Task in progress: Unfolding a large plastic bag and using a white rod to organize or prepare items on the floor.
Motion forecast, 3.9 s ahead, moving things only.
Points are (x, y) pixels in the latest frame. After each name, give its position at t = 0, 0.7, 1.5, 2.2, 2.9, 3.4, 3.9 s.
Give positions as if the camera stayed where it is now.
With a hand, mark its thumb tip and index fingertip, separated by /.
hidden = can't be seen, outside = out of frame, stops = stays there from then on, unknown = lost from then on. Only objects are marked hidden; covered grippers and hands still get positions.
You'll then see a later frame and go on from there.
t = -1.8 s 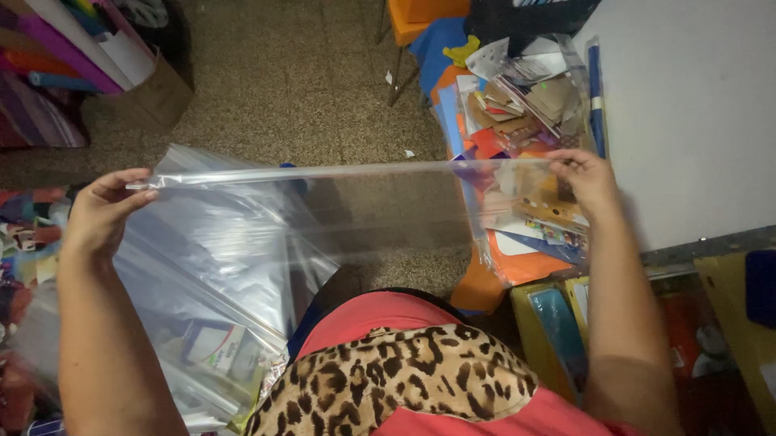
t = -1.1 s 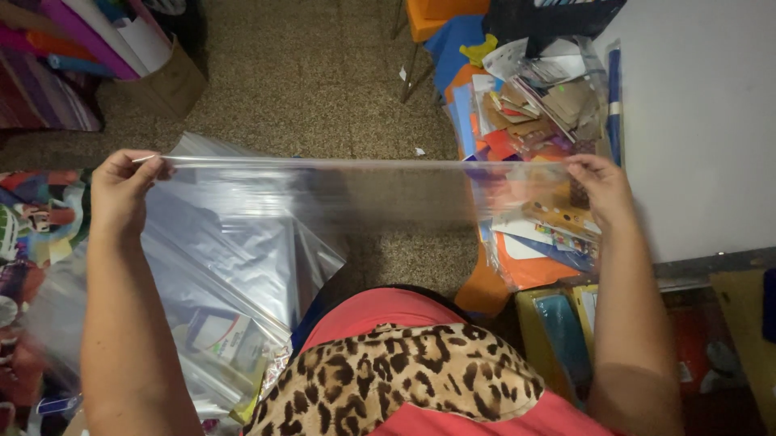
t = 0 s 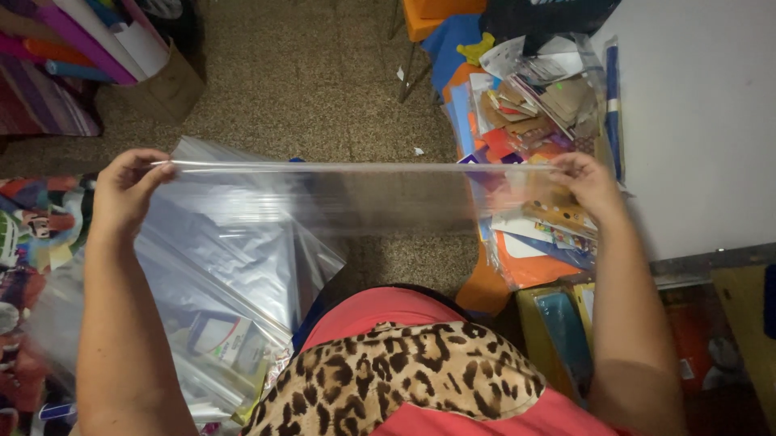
clear plastic sheet: (366, 187) (370, 196) (366, 203) (374, 206) (375, 205) (376, 205) (379, 211)
left hand: (172, 165)/(167, 157) (189, 185)/(191, 178) (255, 196)/(252, 192) (346, 208)/(334, 192) (368, 212)/(357, 199) (376, 214)/(366, 199) (378, 218)/(368, 205)
right hand: (550, 174)/(551, 166) (540, 182)/(543, 185) (502, 197)/(524, 188) (434, 206)/(452, 191) (398, 215)/(414, 196) (390, 220)/(405, 201) (390, 224)/(405, 209)

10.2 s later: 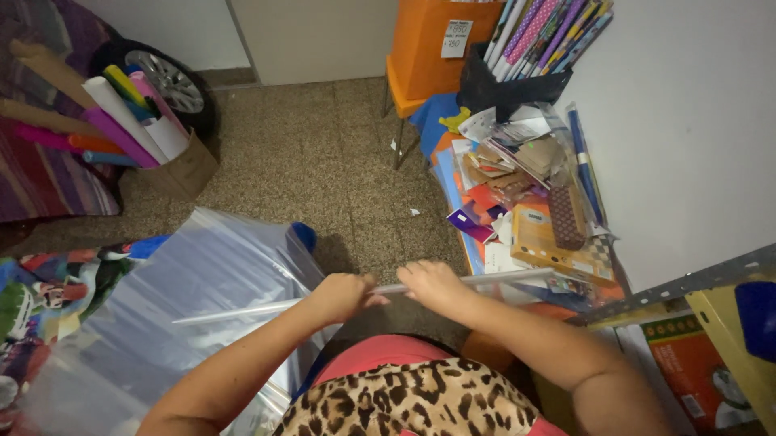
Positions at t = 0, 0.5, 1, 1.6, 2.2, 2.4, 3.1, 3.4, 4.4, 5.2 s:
left hand: (383, 302)/(368, 290) (385, 300)/(373, 282) (380, 296)/(376, 277) (387, 302)/(371, 294) (381, 294)/(371, 280) (376, 296)/(372, 284) (376, 290)/(373, 280) (385, 298)/(367, 292) (372, 289)/(372, 275) (380, 297)/(368, 277)
right hand: (406, 296)/(403, 277) (399, 302)/(406, 287) (393, 305)/(406, 289) (406, 295)/(406, 275) (397, 294)/(405, 275) (397, 302)/(405, 281) (400, 297)/(409, 278) (401, 299)/(406, 278) (398, 300)/(410, 285) (409, 289)/(409, 275)

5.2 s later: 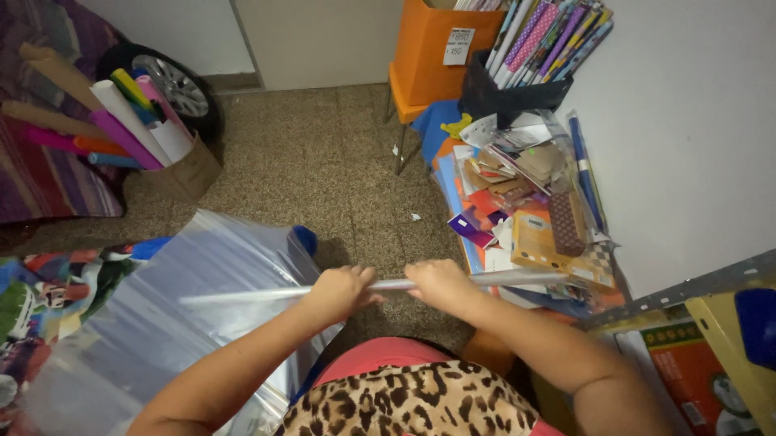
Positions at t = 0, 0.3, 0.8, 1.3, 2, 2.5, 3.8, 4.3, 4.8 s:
left hand: (380, 300)/(368, 281) (378, 298)/(364, 291) (377, 298)/(368, 278) (377, 298)/(368, 277) (377, 294)/(366, 279) (366, 283)/(365, 274) (369, 293)/(365, 278) stops

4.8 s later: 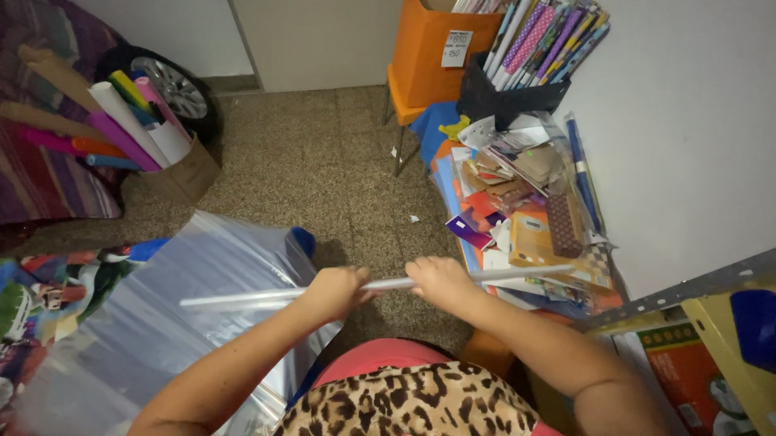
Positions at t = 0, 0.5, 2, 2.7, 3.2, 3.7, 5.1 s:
clear plastic sheet: (381, 285) (381, 283) (381, 279) (386, 267) (388, 256) (398, 261) (410, 294)
left hand: (373, 294)/(362, 283) (369, 285)/(368, 275) (380, 292)/(369, 276) (376, 279)/(372, 267) (303, 263)/(307, 255) (246, 265)/(227, 219) (370, 306)/(368, 298)
right hand: (413, 291)/(412, 275) (409, 295)/(408, 278) (416, 284)/(410, 267) (423, 272)/(418, 260) (436, 258)/(434, 250) (442, 271)/(444, 261) (518, 286)/(518, 273)

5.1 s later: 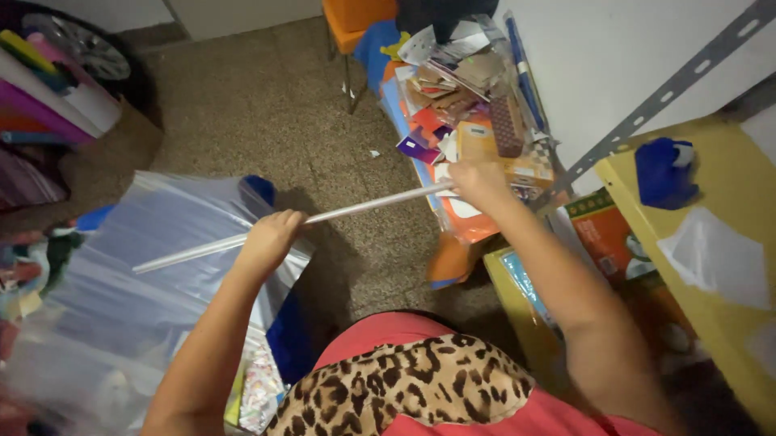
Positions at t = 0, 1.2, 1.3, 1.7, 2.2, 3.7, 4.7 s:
clear plastic sheet: (346, 211) (384, 258) (388, 259) (398, 255) (456, 257) (547, 280) (524, 254)
small white paper square: (766, 339) (766, 339) (766, 339) (766, 339) (766, 339) (761, 316) (542, 275)
left hand: (306, 228)/(303, 221) (390, 268)/(388, 260) (394, 269)/(394, 259) (397, 262)/(402, 251) (454, 266)/(459, 258) (547, 286)/(551, 282) (511, 271)/(515, 255)
right hand: (454, 187)/(452, 174) (388, 266)/(392, 245) (390, 260)/(394, 255) (404, 245)/(409, 247) (477, 263)/(481, 247) (720, 317)/(767, 308) (516, 263)/(527, 250)

